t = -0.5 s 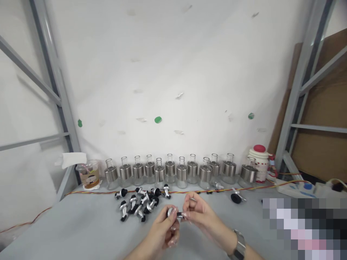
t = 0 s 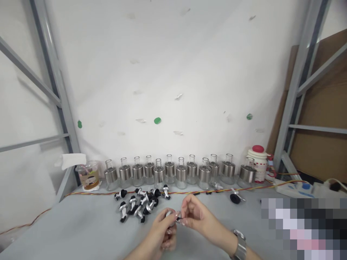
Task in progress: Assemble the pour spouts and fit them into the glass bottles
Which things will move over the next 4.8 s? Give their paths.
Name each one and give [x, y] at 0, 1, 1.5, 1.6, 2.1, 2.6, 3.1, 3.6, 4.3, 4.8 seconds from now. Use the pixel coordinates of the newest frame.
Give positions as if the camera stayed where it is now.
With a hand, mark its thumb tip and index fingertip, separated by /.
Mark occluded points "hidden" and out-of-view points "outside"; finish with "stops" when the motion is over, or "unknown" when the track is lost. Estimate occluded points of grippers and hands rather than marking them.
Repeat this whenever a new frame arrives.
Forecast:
silver pour spout with black stopper: [173, 216] [157, 203] stops
black round stopper: [235, 198] [235, 198] [206, 203] [201, 204] [170, 227] [172, 222] [167, 203] [172, 206] [174, 208] [176, 212]
silver metal pour spout: [237, 193] [237, 193] [237, 193] [237, 193] [224, 185] [216, 180] [181, 207] [181, 213] [181, 216] [182, 217]
left hand: [177, 210]/[174, 219] [161, 209]/[168, 202] [164, 208]/[169, 191] [173, 217]/[175, 196] [173, 225]/[177, 213] [174, 212]/[175, 214] [167, 201]/[169, 196] [176, 213]/[175, 201] [176, 220]/[174, 199] [181, 224]/[179, 201]
right hand: [182, 222]/[185, 210] [207, 195]/[205, 193] unknown

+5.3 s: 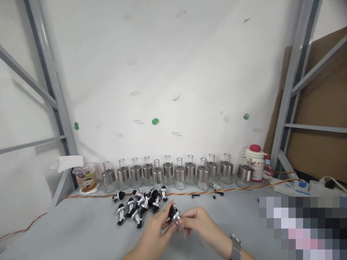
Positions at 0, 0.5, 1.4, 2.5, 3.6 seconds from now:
black round stopper: [172, 212] [171, 211] [169, 207] [180, 225] [171, 213]
silver metal pour spout: [176, 216] [176, 216] [172, 214] [184, 229] [167, 211]
left hand: [174, 224]/[173, 201] [176, 222]/[173, 199] [170, 215]/[171, 199] [178, 232]/[178, 226] [168, 207]/[171, 210]
right hand: [177, 219]/[177, 230] [176, 222]/[176, 231] [179, 234]/[172, 204] [188, 237]/[179, 226] [211, 191]/[211, 193]

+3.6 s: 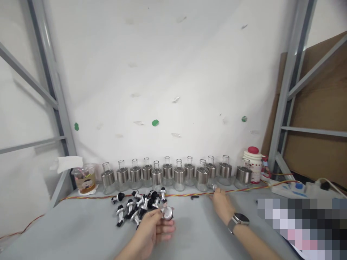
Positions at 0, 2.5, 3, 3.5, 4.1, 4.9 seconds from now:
silver metal pour spout: [167, 212] [172, 231] [169, 213] [170, 216] [166, 213] [170, 213]
thin black plastic insert: [195, 197] [195, 197] [195, 197] [195, 197] [195, 197] [200, 188]
thin black plastic insert: [219, 195] [219, 195] hidden hidden [195, 195] [195, 195]
right hand: [210, 193]/[210, 194] [177, 226]/[172, 228] [213, 192]/[215, 194] unknown

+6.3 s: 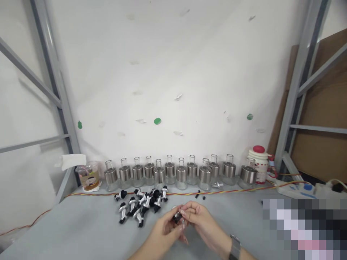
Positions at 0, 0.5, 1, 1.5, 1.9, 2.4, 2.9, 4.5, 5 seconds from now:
left hand: [184, 227]/[185, 207] [183, 228]/[184, 210] [181, 224]/[183, 209] [182, 224]/[183, 210] [176, 220]/[181, 210] [179, 221]/[183, 211] [178, 219]/[181, 213] [172, 203]/[178, 219] [172, 203]/[180, 215]
right hand: [182, 211]/[184, 212] [183, 212]/[183, 222] [183, 211]/[186, 219] [183, 210]/[184, 219] [180, 211]/[182, 220] [180, 210]/[179, 221] [180, 212]/[173, 219] [180, 208]/[176, 226] [184, 204]/[180, 228]

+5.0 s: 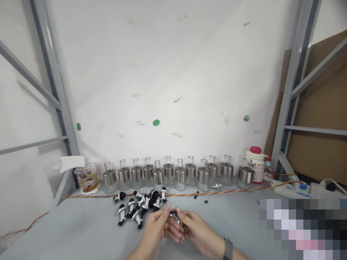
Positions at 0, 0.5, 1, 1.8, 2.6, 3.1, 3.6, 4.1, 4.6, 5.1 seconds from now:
silver metal pour spout: [174, 215] [176, 215] [177, 215] [182, 224] [157, 206] stops
silver metal pour spout: [216, 186] [216, 186] [216, 186] [217, 186] [177, 219] [173, 215] [170, 214] [172, 216] [172, 223] [173, 225]
thin black plastic insert: [173, 213] hidden hidden [185, 230] hidden hidden hidden hidden hidden hidden
small black cap: [206, 201] [206, 201] [206, 201] [206, 201] [206, 201] [205, 200] [178, 216] [176, 219] [177, 229] hidden
left hand: [171, 204]/[178, 216] [174, 209]/[181, 225] [175, 209]/[183, 225] [184, 226]/[189, 228] [176, 230]/[177, 212] [174, 220]/[174, 209] [172, 206]/[172, 216] [173, 207]/[171, 220] [177, 212]/[171, 223] [177, 214]/[174, 225]
right hand: [182, 204]/[179, 229] [183, 203]/[177, 224] [179, 206]/[176, 218] [218, 185]/[216, 180] [181, 222]/[176, 215] [204, 201]/[206, 201] [180, 215]/[183, 216] [179, 222]/[183, 225] [179, 233]/[184, 232] [179, 233]/[179, 234]

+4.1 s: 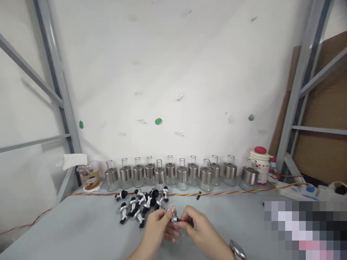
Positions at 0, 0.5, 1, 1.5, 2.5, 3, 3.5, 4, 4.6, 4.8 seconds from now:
silver metal pour spout: [174, 217] [175, 224] [175, 225] [174, 215] [173, 216] [172, 216] [173, 217] [167, 211] [171, 212] [172, 215]
thin black plastic insert: [198, 196] [198, 196] [198, 196] [198, 196] [200, 193] [203, 195] [205, 192] [201, 201] [190, 202] [187, 204]
small black cap: [178, 220] [179, 229] hidden hidden [180, 210] [179, 210] [181, 213] [173, 204] [173, 205] hidden
left hand: [175, 207]/[173, 219] [179, 212]/[173, 223] [179, 214]/[176, 224] [179, 212]/[180, 207] [179, 224]/[177, 215] [177, 222]/[177, 209] [177, 224]/[177, 212] [176, 213]/[173, 212] [174, 209]/[174, 203] [174, 210]/[178, 205]
right hand: [181, 222]/[185, 226] [181, 233]/[186, 232] [181, 233]/[181, 234] [182, 227]/[181, 234] [200, 196]/[197, 198] [209, 199]/[209, 199] [207, 195]/[210, 194] [201, 197]/[202, 203] [192, 199]/[197, 207] [189, 200]/[195, 210]

